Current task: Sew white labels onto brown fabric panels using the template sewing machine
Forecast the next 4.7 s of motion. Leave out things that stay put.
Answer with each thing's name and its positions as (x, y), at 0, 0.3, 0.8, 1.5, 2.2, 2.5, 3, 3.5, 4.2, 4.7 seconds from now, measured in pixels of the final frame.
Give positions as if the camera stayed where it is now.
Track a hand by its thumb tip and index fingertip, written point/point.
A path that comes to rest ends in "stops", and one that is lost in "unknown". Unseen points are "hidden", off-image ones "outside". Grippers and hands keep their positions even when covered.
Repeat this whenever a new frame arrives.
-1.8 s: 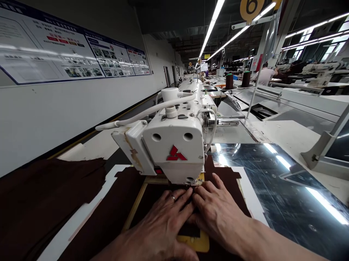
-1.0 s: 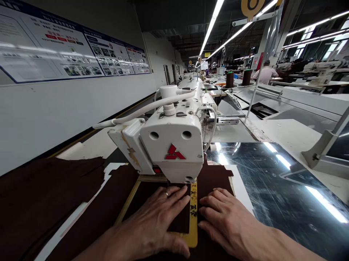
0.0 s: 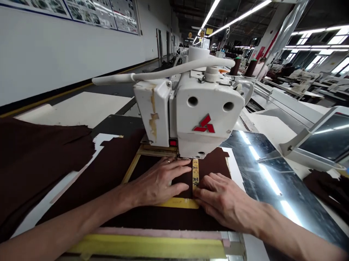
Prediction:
left hand: (185, 188)/(193, 171) (180, 191)/(188, 181) (188, 194)/(195, 181) (182, 204)/(192, 200) (181, 183)/(188, 184) (175, 177)/(187, 180) (178, 192)/(184, 187) (179, 189)/(181, 191) (179, 200)/(185, 199) (180, 207)/(188, 200)
right hand: (201, 201)/(196, 198) (198, 201)/(197, 202) (200, 206)/(197, 203) (205, 196)/(204, 199) (204, 194)/(200, 196) (196, 190)/(192, 189) (193, 188)/(191, 190) (190, 193)/(192, 194) (202, 206)/(195, 202) (192, 206)/(194, 211)

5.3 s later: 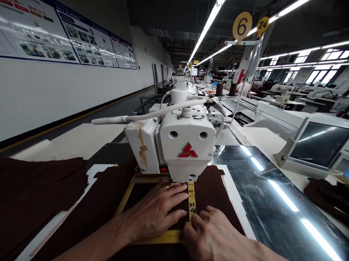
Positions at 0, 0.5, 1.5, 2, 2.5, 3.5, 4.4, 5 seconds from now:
brown fabric panel with labelled pocket: (153, 216) (154, 217) (156, 214) (154, 216) (158, 203) (162, 183) (166, 184) (181, 185)
left hand: (182, 214)/(193, 197) (181, 220)/(192, 195) (182, 219)/(189, 197) (178, 221)/(188, 207) (179, 214)/(190, 203) (178, 193)/(185, 185) (143, 204)/(152, 189) (106, 222)/(115, 201)
right hand: (188, 236)/(191, 237) (192, 242)/(190, 233) (191, 242)/(191, 235) (194, 231)/(192, 236) (196, 220)/(197, 227) (196, 206)/(198, 207) (216, 213)/(221, 219) (257, 218)/(251, 215)

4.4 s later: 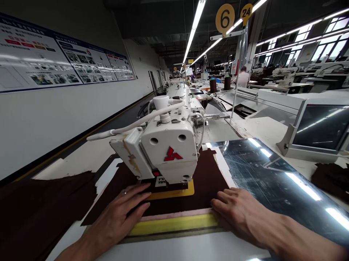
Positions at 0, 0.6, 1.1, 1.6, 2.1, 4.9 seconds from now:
brown fabric panel with labelled pocket: (165, 187) (180, 187) (203, 175) (203, 176) outside hidden
left hand: (145, 208)/(152, 193) (115, 228)/(121, 208) unknown
right hand: (215, 211)/(220, 216) (256, 211)/(251, 209) (276, 199)/(268, 191) (267, 198)/(265, 198) (286, 250)/(271, 234) outside

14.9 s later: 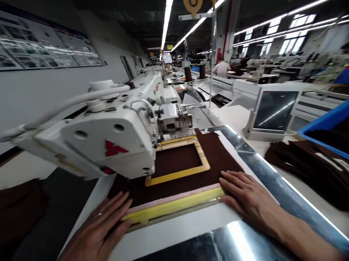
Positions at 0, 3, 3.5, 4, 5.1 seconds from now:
small brown pocket piece with white label: hidden hidden (174, 256) outside outside

